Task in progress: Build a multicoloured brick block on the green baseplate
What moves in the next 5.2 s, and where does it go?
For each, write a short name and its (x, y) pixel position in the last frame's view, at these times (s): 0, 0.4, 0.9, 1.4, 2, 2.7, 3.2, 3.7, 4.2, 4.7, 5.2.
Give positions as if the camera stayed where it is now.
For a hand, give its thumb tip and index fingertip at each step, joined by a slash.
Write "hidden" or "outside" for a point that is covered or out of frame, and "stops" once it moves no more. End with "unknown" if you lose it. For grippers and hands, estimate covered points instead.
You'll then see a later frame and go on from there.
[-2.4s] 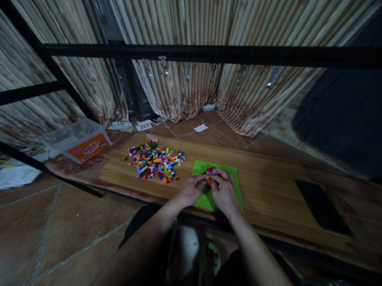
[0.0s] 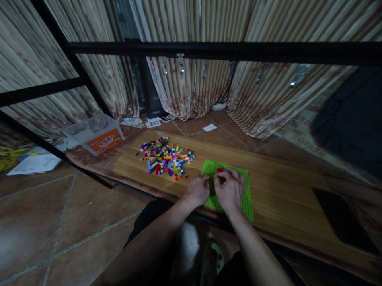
light blue brick: hidden hidden hidden hidden hidden (198, 172) (195, 174) (191, 173) (189, 168) (208, 171) (234, 170)
small yellow brick: hidden hidden hidden (192, 181) (189, 178) (201, 174) (197, 177) (195, 179) (192, 181) hidden hidden
left hand: (207, 182)/(212, 180) (207, 182)/(212, 183) (190, 175)/(192, 171) (161, 169)/(164, 164) (170, 168)/(170, 165) (199, 179)/(196, 177) (197, 180)/(195, 181) (195, 175)/(193, 176) (193, 173)/(190, 171) (210, 178)/(210, 173) (215, 178)/(220, 170)
right hand: (218, 176)/(218, 176) (228, 175)/(230, 175) (203, 184)/(198, 184) (195, 182)/(193, 182) (192, 181)/(189, 181) (194, 177)/(194, 171) (193, 177)/(192, 174) (196, 175)/(195, 171) (193, 183)/(192, 175) (210, 178)/(206, 171) (233, 172)/(233, 169)

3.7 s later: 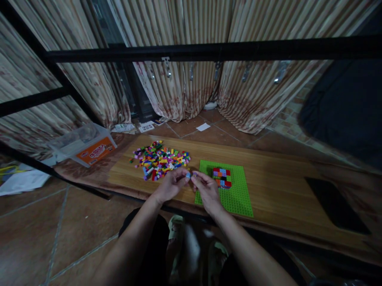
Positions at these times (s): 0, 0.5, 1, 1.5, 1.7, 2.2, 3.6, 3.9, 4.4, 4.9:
light blue brick: (188, 176) (185, 171) (205, 172) (230, 168) (229, 172) (220, 175) (221, 177) (222, 177) (220, 177) hidden
left hand: (192, 178)/(190, 178) (189, 176)/(187, 174) (207, 179)/(207, 174) (212, 178)/(216, 170) (208, 180)/(215, 174) (210, 183)/(219, 177) (219, 184)/(220, 183) (219, 182)/(220, 181) (218, 183)/(223, 178) (217, 183)/(221, 177)
right hand: (193, 178)/(192, 173) (191, 186)/(189, 178) (207, 179)/(203, 173) (229, 170)/(229, 168) (230, 173)/(229, 171) (219, 178)/(218, 176) (222, 176)/(223, 176) (222, 176)/(222, 176) stops

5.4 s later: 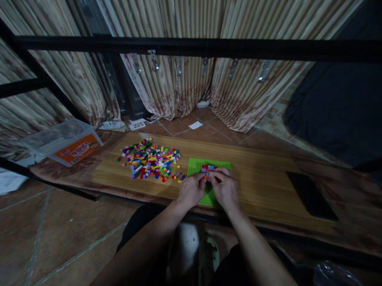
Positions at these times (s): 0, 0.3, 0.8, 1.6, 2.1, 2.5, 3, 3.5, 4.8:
small purple brick: (181, 178) (181, 178) (181, 178) (181, 178) (181, 178) (181, 178) (181, 178) (181, 178) (203, 172)
left hand: (205, 180)/(209, 175) (205, 178)/(211, 173) (205, 178)/(209, 174) (205, 172)/(208, 175) (205, 172)/(207, 175) (205, 173)/(208, 175) (200, 172)/(203, 176) (169, 176)/(173, 170) (202, 172)/(205, 170)
right hand: (210, 175)/(206, 175) (210, 175)/(206, 176) (210, 175)/(205, 176) (210, 175)/(205, 175) (213, 173)/(210, 174) (210, 171)/(216, 167) (209, 171)/(215, 167) (220, 169)/(222, 167) (217, 167)/(218, 166)

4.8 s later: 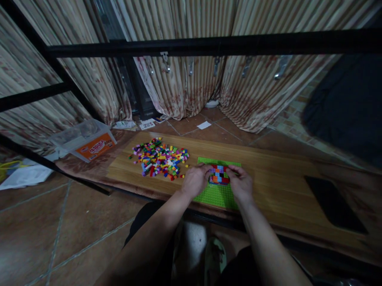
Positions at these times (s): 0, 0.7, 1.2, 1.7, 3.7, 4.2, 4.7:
left hand: (211, 172)/(214, 170) (211, 174)/(213, 166) (212, 174)/(215, 174) (208, 180)/(214, 172) unknown

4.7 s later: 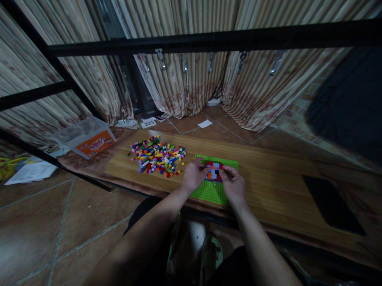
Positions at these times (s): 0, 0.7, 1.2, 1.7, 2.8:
small yellow brick: hidden (188, 183) (191, 177) (207, 172) (207, 173)
left hand: (209, 168)/(205, 160) (185, 181)/(187, 179) (193, 177)/(196, 178) (209, 176)/(208, 174) (208, 171)/(207, 173)

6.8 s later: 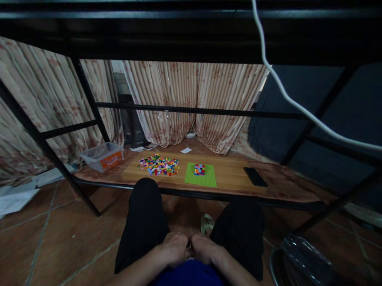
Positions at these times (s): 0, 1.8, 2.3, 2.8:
pile of loose multicoloured bricks: (159, 165) (153, 156) stops
left hand: (188, 252)/(185, 250) (151, 173)/(150, 173) (152, 174)/(152, 172) (151, 173)/(152, 170)
right hand: (190, 247)/(191, 247) (165, 162)/(170, 158) (155, 171)/(155, 168) (154, 171)/(152, 166)

